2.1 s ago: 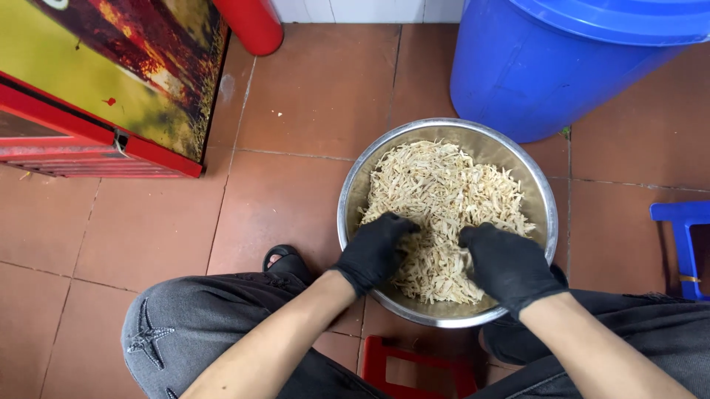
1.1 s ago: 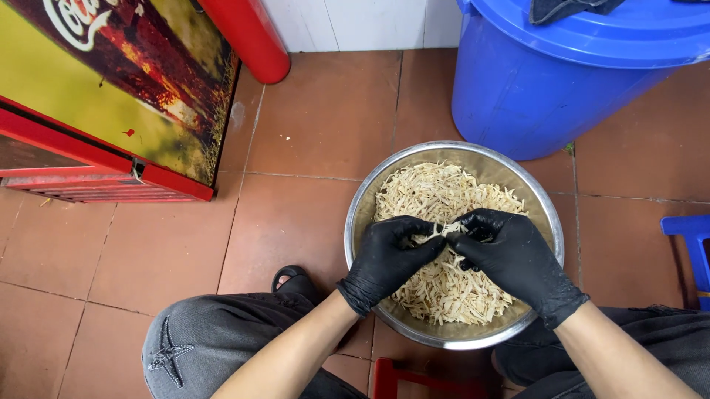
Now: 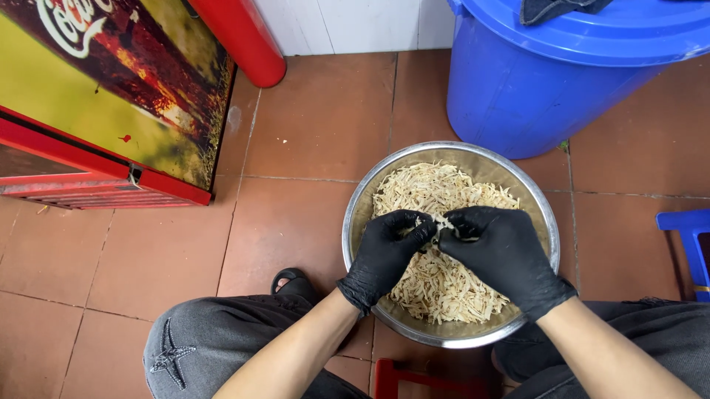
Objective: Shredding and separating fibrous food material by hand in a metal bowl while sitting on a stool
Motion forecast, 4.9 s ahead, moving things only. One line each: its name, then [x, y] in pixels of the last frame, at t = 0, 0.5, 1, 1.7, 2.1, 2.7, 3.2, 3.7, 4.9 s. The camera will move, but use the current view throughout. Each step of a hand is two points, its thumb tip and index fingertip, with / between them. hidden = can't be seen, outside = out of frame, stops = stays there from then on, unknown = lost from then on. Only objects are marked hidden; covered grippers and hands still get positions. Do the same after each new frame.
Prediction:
left hand: [435, 225]/[431, 222] [439, 234]/[437, 212] [418, 237]/[423, 201] [441, 229]/[436, 211] [438, 230]/[432, 228] [430, 223]/[427, 213] [435, 234]/[430, 215] [438, 227]/[423, 201] [438, 239]/[438, 202]
right hand: [436, 235]/[447, 220] [454, 239]/[447, 212] [455, 218]/[462, 194] [436, 238]/[442, 223] [444, 234]/[443, 224] [436, 240]/[441, 220] [435, 231]/[445, 218] [436, 226]/[443, 215] [444, 223]/[451, 217]

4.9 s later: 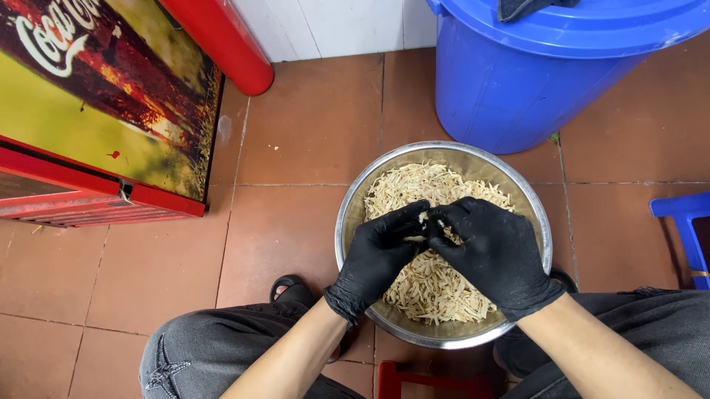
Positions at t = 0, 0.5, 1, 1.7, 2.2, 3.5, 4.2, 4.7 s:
small chicken piece: hidden hidden hidden hidden hidden hidden [442, 243] [423, 232]
left hand: [427, 241]/[425, 204] [432, 234]/[426, 222] [405, 205]/[414, 189] [425, 222]/[422, 214] [428, 229]/[421, 224] [449, 318]/[430, 304] [439, 258]/[436, 247] [429, 239]/[424, 232]
right hand: [432, 225]/[439, 219] [425, 239]/[435, 228] [421, 239]/[432, 234] [435, 225]/[437, 216] [426, 238]/[433, 224] [493, 273]/[496, 282] [452, 241]/[452, 241] [432, 244]/[433, 248]

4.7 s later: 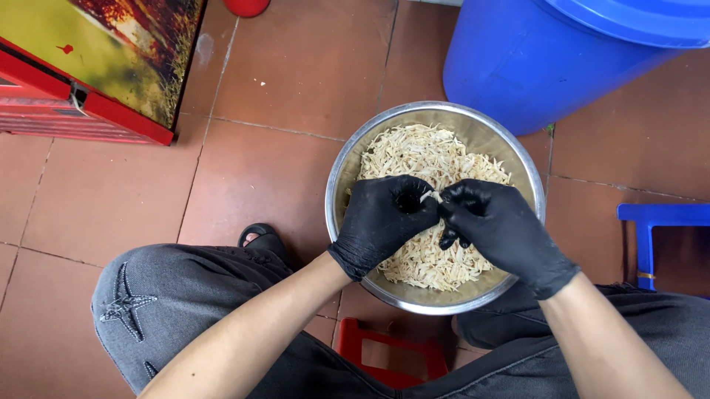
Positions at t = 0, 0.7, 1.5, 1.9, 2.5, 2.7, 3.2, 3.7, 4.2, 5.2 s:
handful of chicken shreds: hidden hidden hidden hidden [397, 188] [404, 193] [405, 189] [422, 180] [421, 180] [436, 184]
left hand: [436, 204]/[432, 196] [420, 187]/[405, 186] [439, 147]/[408, 167] [412, 178]/[392, 175] [403, 158]/[397, 162] [406, 158]/[399, 158] [408, 161]/[401, 159] [417, 175]/[420, 158] [427, 175]/[423, 170] [424, 175]/[416, 179]
right hand: [437, 210]/[436, 214] [475, 204]/[494, 206] [432, 161]/[434, 167] [419, 184]/[431, 189] [445, 204]/[451, 166] [405, 243]/[421, 152] [473, 188]/[465, 174] [443, 193]/[450, 169] [437, 205]/[447, 171] [455, 200]/[462, 185]

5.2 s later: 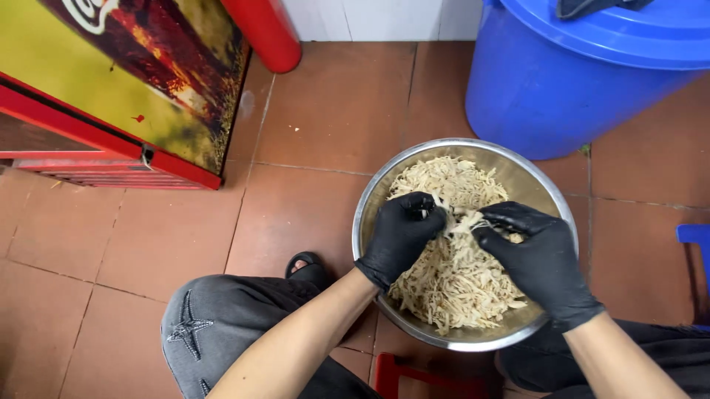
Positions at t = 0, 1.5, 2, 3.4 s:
left hand: [445, 211]/[437, 215] [472, 233]/[466, 224] [470, 244]/[466, 231] [457, 238]/[458, 227]
right hand: [478, 234]/[483, 219] [472, 234]/[477, 227] [482, 230]/[480, 226] [463, 237]/[465, 222]

